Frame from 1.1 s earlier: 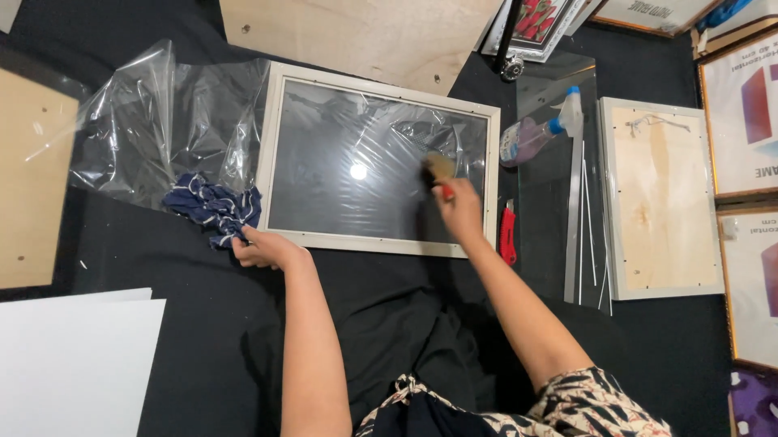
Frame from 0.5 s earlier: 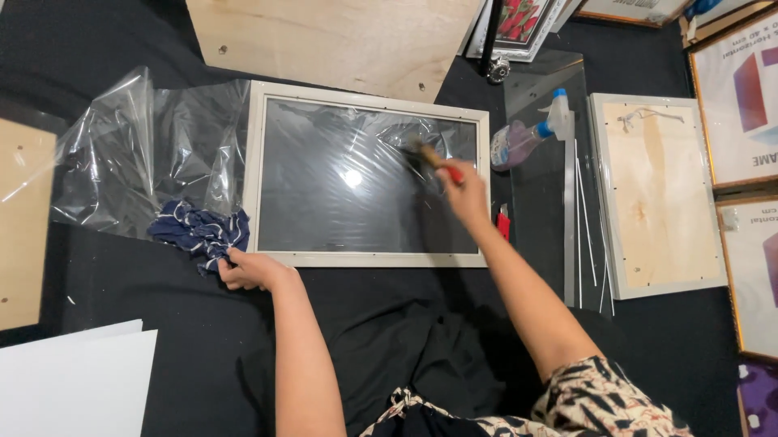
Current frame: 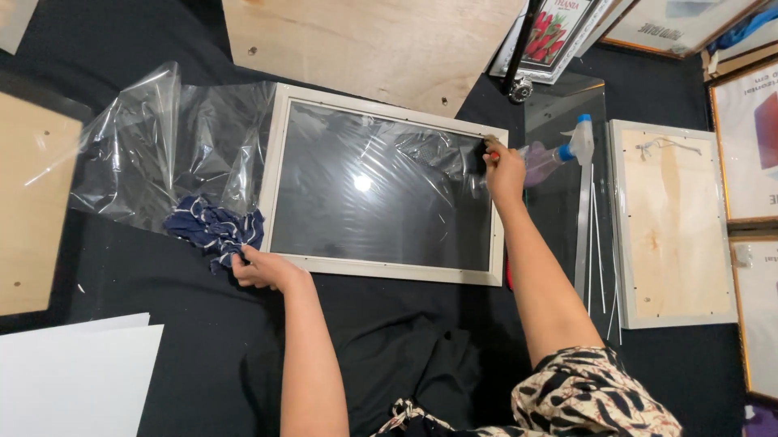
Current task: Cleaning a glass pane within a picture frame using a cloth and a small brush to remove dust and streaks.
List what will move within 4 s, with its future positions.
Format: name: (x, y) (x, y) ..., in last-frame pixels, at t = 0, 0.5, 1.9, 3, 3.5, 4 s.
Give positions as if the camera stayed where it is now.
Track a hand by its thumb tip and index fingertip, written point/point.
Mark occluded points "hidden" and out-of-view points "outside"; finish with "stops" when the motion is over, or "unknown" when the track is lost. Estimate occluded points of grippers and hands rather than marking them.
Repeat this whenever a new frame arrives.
small brush with red handle: (494, 149) (475, 154) (303, 189) (484, 238) (336, 240) (314, 238)
left hand: (242, 247)/(238, 253) (244, 245)/(239, 254) (234, 254)/(237, 257) (217, 281)/(225, 269) (225, 287)/(226, 274) (251, 253)/(244, 255)
right hand: (488, 155)/(490, 151) (463, 164)/(466, 155) (310, 198)/(307, 190) (480, 245)/(479, 237) (322, 259)/(323, 247) (314, 247)/(314, 236)

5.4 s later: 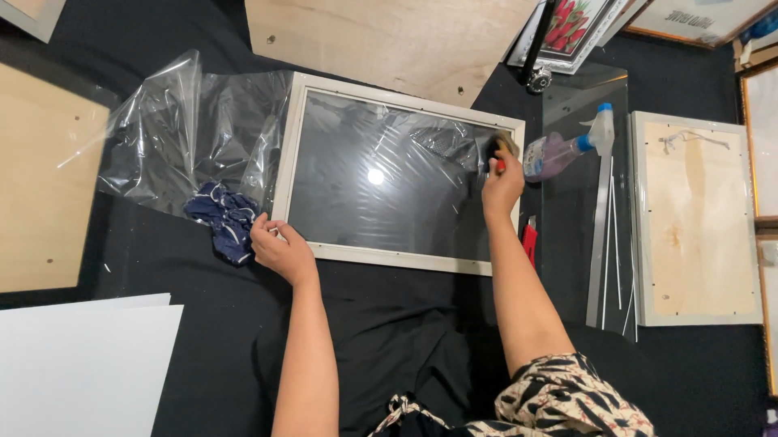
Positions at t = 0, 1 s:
small brush with red handle: (503, 154) (310, 218)
left hand: (278, 222)/(266, 214) (261, 223)/(249, 221)
right hand: (491, 160)/(496, 152) (316, 238)/(310, 229)

